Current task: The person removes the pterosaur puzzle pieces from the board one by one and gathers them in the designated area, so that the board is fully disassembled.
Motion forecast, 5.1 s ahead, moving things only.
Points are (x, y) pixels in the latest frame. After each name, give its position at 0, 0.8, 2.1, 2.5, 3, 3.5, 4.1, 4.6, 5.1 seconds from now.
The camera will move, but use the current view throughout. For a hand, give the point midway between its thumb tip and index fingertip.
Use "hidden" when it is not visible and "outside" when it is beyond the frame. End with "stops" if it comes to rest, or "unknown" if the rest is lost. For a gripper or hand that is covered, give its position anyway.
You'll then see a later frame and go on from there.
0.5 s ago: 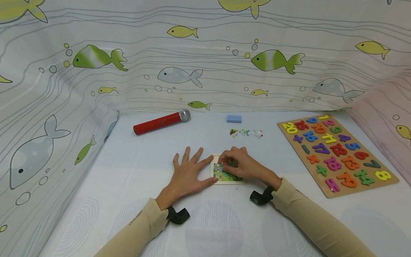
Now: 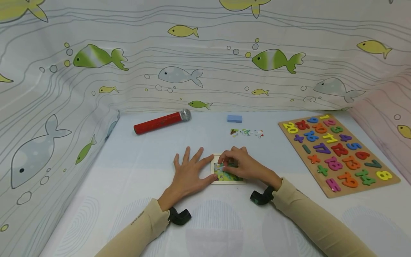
pale blue and green puzzle piece: (219, 168) (224, 156) (236, 144) stops
right hand: (217, 168) (223, 156) (234, 144) (234, 145) (233, 144) (235, 140) (257, 129) (247, 137) (231, 158)

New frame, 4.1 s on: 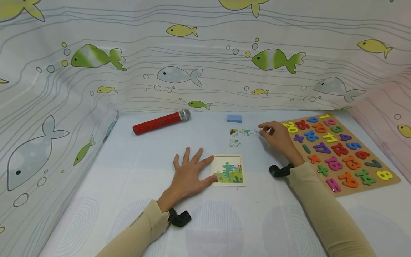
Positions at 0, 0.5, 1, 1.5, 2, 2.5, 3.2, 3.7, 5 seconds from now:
right hand: (257, 129) (247, 137) (231, 159) (225, 169) (224, 167) (225, 167) (225, 166) (225, 166) (222, 169)

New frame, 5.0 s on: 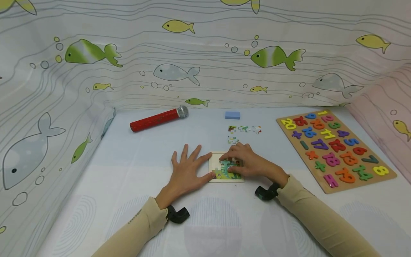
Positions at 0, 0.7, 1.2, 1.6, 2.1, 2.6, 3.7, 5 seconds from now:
teal dinosaur puzzle piece: (225, 166) (227, 164) (228, 161) (241, 153) (243, 154) (242, 154) (247, 147) (245, 140)
right hand: (220, 167) (221, 166) (224, 161) (237, 151) (239, 154) (237, 156) (243, 147) (241, 141)

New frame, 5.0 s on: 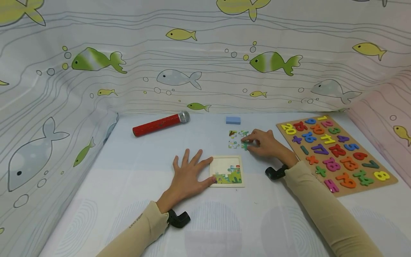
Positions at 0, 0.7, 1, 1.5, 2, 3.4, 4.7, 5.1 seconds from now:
puzzle piece with red spot: (236, 169) (236, 169) (236, 169) (236, 169) (236, 170) (235, 169) (248, 153) (256, 150)
right hand: (241, 145) (242, 154) (234, 167) (232, 174) (233, 173) (232, 172) (246, 154) (255, 150)

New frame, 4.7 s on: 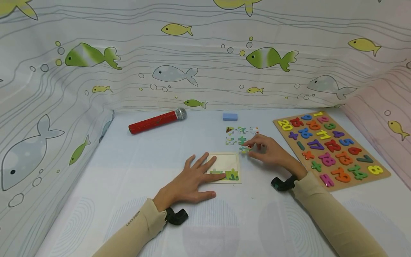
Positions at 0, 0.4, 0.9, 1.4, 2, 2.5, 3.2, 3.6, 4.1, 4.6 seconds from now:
puzzle piece with red spot: (245, 150) (253, 146) (254, 143) stops
right hand: (243, 150) (252, 147) (253, 144) (253, 142) (250, 138) (234, 154) (232, 168) (234, 171) (230, 170) (220, 174)

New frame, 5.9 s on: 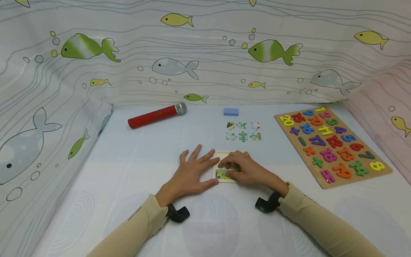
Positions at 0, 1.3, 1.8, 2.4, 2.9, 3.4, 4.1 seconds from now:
green puzzle piece with dark corner: (221, 173) (223, 168) (232, 149) stops
right hand: (219, 172) (222, 161) (231, 145) (230, 144) stops

